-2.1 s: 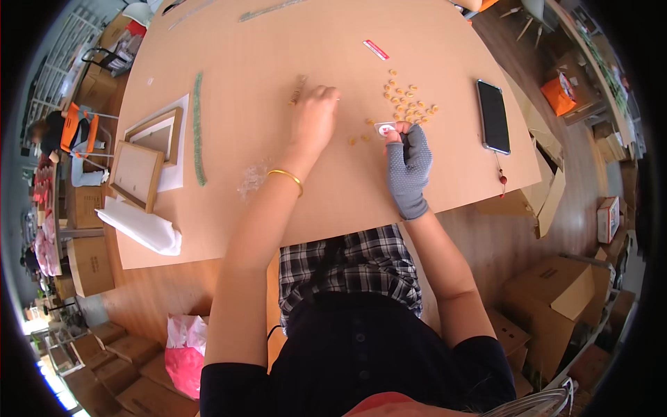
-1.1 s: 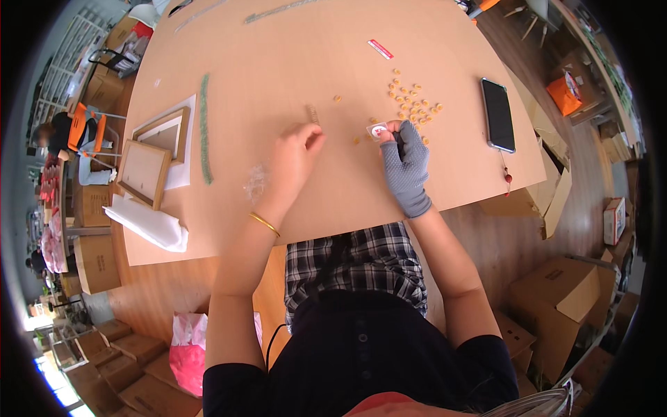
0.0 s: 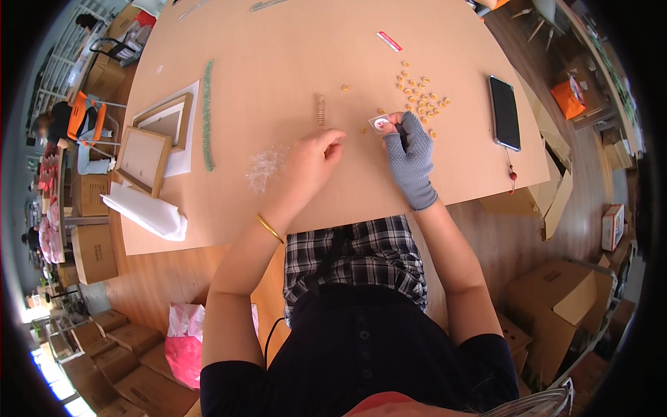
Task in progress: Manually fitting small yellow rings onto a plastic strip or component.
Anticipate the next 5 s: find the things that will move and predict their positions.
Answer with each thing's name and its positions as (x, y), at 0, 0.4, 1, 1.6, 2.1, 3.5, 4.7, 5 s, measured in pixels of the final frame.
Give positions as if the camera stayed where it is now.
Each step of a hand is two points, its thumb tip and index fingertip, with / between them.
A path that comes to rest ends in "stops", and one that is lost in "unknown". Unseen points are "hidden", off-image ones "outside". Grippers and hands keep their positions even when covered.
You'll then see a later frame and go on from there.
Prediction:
small razor blade with white label: (379, 122) (379, 122) (380, 123) (361, 143) (353, 164) (356, 164) (401, 126) (368, 141)
small yellow ring: hidden hidden hidden (341, 171) (344, 171) (347, 169) (389, 141) (389, 141)
small yellow ring: hidden hidden (327, 143) (327, 143) (327, 143) (327, 143) (328, 141) (338, 168)
left hand: (338, 146)/(343, 134) (329, 155)/(337, 143) (349, 164)/(358, 155) (339, 178)/(339, 170) (341, 180)/(341, 175) (342, 192)/(346, 179) (330, 153)/(331, 140) (334, 175)/(333, 163)
right hand: (383, 123)/(385, 121) (385, 122)/(385, 120) (382, 124)/(385, 123) (363, 142)/(369, 144) (355, 164)/(364, 164) (356, 163)/(365, 164) (405, 127)/(401, 128) (372, 143)/(374, 141)

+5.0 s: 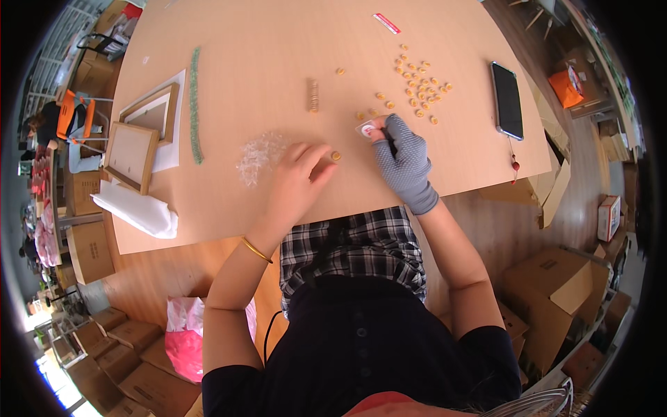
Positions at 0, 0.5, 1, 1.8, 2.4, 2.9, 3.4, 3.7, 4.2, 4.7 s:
small razor blade with white label: (367, 128) (349, 148) stops
left hand: (330, 164)/(330, 151) (337, 166)/(338, 161) stops
right hand: (372, 130)/(374, 128) (350, 148)/(358, 147) stops

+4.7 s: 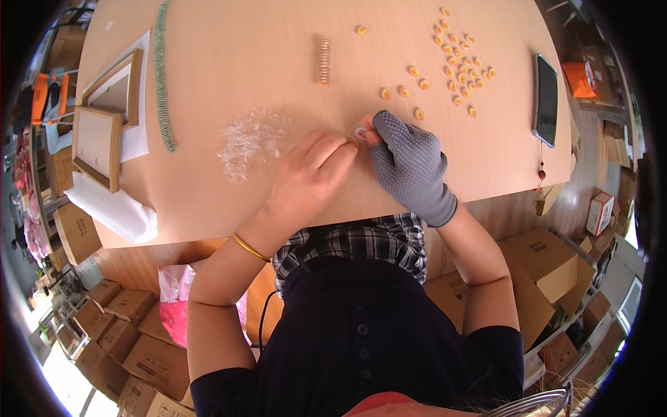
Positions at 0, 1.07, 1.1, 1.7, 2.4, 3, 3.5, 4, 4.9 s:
small razor blade with white label: (360, 132) (360, 134) (360, 135) (363, 133) (362, 133) (362, 133) (362, 136) (361, 134) (458, 88)
small yellow ring: (354, 141) (354, 141) (354, 142) (354, 141) (353, 141) (353, 141) (353, 142) (353, 142) (404, 121)
left hand: (345, 161)/(351, 150) (344, 158)/(352, 150) (344, 158)/(352, 150) (344, 158)/(353, 150) (344, 158)/(352, 150) (343, 164)/(351, 151) (344, 165)/(351, 151) (343, 164)/(351, 151) (338, 92)/(332, 78)
right hand: (364, 131)/(369, 129) (367, 132)/(368, 130) (367, 132)/(368, 130) (362, 134)/(371, 130) (363, 131)/(370, 130) (365, 135)/(370, 129) (365, 139)/(368, 132) (363, 133)/(368, 131) (463, 92)/(456, 87)

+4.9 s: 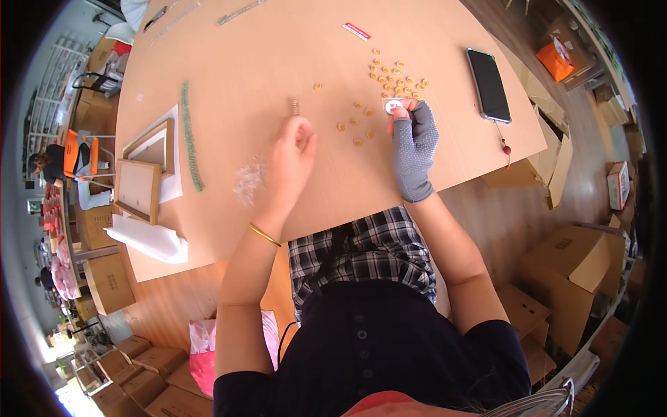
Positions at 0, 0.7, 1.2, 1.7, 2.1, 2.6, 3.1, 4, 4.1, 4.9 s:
small razor blade with white label: (393, 105) (366, 115) (351, 143) (342, 165) (328, 175) (328, 179) (326, 176) (328, 176) (327, 176) (345, 145)
left hand: (316, 138)/(308, 128) (294, 128)/(295, 117) (339, 175)/(335, 172) (329, 190)/(324, 181) (325, 196)/(326, 190) (320, 208)/(325, 190) (321, 205)/(326, 189) (322, 206)/(326, 189) (322, 207)/(326, 189) (320, 200)/(325, 187)
right hand: (397, 106)/(393, 105) (372, 115)/(370, 114) (354, 140)/(358, 141) (341, 163)/(344, 158) (334, 178)/(329, 169) (332, 177)/(330, 174) (328, 173)/(332, 172) (329, 174)/(332, 172) (328, 174)/(330, 172) (350, 143)/(349, 142)

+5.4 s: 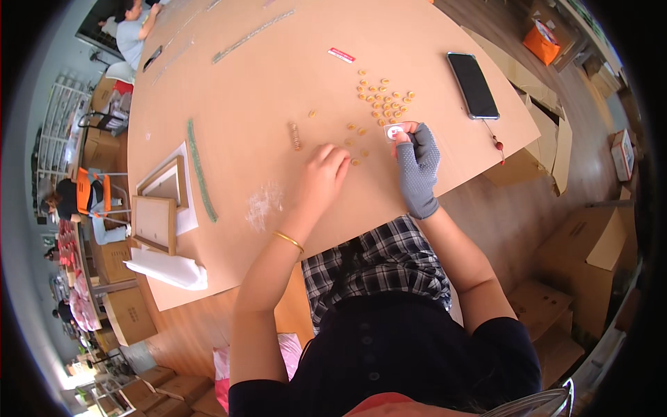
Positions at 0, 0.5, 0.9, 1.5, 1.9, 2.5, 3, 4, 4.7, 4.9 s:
small razor blade with white label: (394, 131) (378, 134) (375, 136) (345, 184) (329, 196) stops
left hand: (347, 160)/(344, 158) (299, 147)/(291, 142) (293, 159)/(289, 154) (322, 210)/(318, 202) (324, 214)/(319, 206) (326, 217)/(324, 209) stops
right hand: (396, 133)/(395, 130) (381, 134)/(379, 133) (380, 136)/(378, 135) (348, 182)/(351, 179) (331, 195)/(336, 194) stops

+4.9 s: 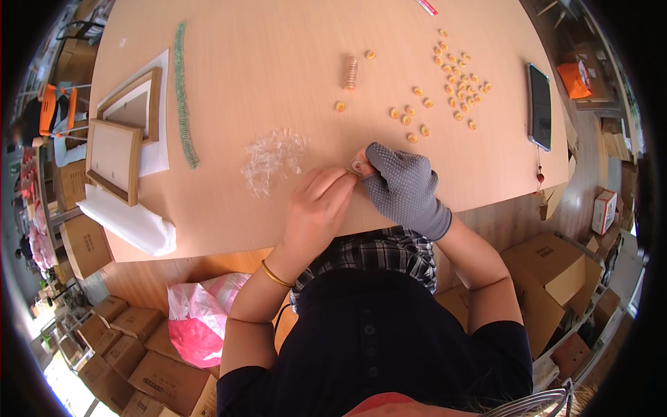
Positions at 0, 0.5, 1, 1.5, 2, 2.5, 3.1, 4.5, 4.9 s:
small razor blade with white label: (356, 166) (356, 166) (440, 133) (446, 138) (442, 137) (440, 137) (450, 138) (395, 154) (394, 155)
small yellow ring: (341, 106) (341, 106) (341, 106) (341, 106) (361, 105) (393, 77) hidden hidden hidden
left hand: (347, 187)/(351, 179) (346, 188)/(351, 178) (362, 159)/(363, 153) (350, 118)/(334, 84) (356, 105)/(356, 97) (384, 84)/(385, 73) (381, 158)/(377, 152) (381, 184)/(379, 171) (380, 186)/(379, 171)
right hand: (359, 164)/(367, 165) (361, 164)/(365, 164) (445, 135)/(440, 128) (451, 141)/(447, 135) (449, 138)/(443, 131) (445, 139)/(441, 134) (457, 138)/(450, 137) (396, 150)/(401, 154) (394, 152)/(400, 156)

